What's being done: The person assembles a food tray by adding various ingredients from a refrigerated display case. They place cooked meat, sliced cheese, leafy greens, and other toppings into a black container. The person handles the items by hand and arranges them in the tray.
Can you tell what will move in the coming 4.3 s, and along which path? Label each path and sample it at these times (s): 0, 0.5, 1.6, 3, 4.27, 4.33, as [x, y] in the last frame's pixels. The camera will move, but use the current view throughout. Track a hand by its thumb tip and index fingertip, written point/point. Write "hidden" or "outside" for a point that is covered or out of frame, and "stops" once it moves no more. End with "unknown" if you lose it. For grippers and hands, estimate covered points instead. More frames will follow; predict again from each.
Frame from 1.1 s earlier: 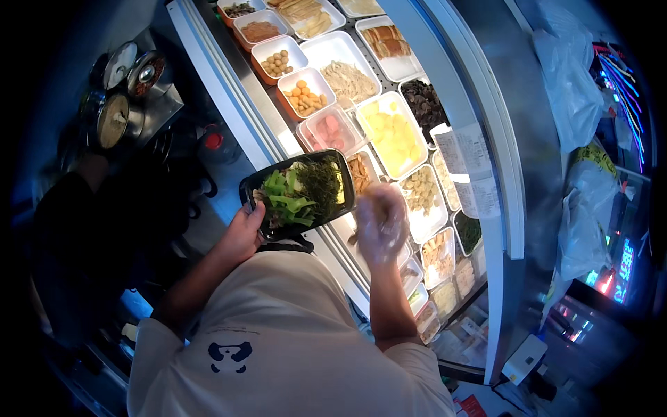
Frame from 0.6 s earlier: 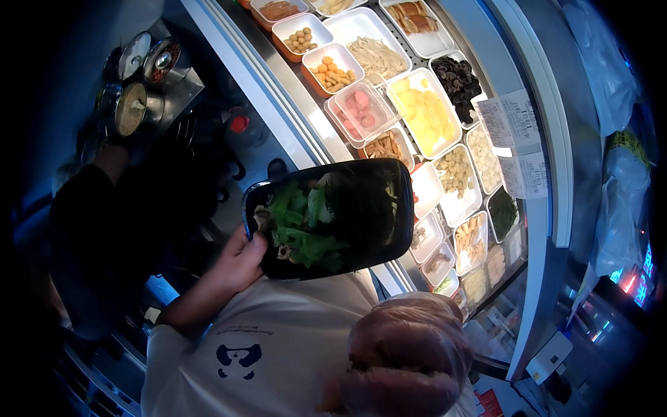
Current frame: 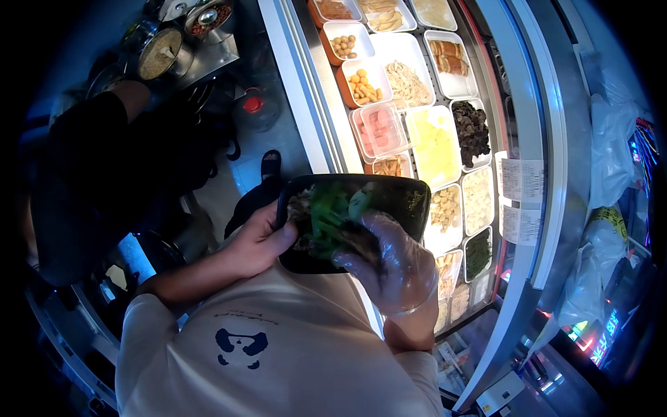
black tray of leafy greens: [352, 221] [348, 216] [329, 187] [326, 181] [308, 174] [305, 174]
handful of brown food strips: [360, 238] [355, 220] hidden [337, 175] [307, 166] [304, 167]
left hand: [291, 226]/[315, 205] [284, 218]/[310, 202] [271, 189]/[295, 177] [261, 182]/[285, 175] [239, 182]/[266, 171] [239, 182]/[266, 171]
right hand: [343, 254]/[368, 216] [371, 249]/[396, 214] [333, 193]/[355, 174] [423, 178]/[444, 152] [379, 175]/[380, 172] [382, 177]/[383, 174]

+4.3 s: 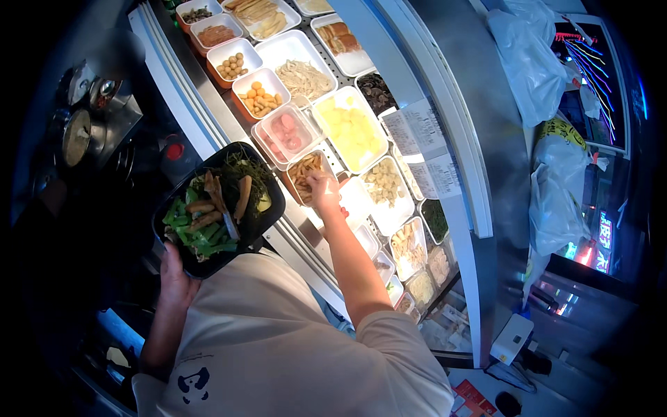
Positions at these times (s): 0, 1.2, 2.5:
black tray of leafy greens: [219, 210] [240, 208] [369, 136]
handful of brown food strips: [216, 203] [241, 200] [403, 89]
small bunch of brown food strips: [311, 179] [251, 195] [479, 138]
left hand: [164, 240]/[187, 219] [192, 227]/[213, 211] [165, 61]/[300, 75]
right hand: [308, 179]/[308, 175] [272, 195]/[268, 180] [449, 222]/[474, 202]

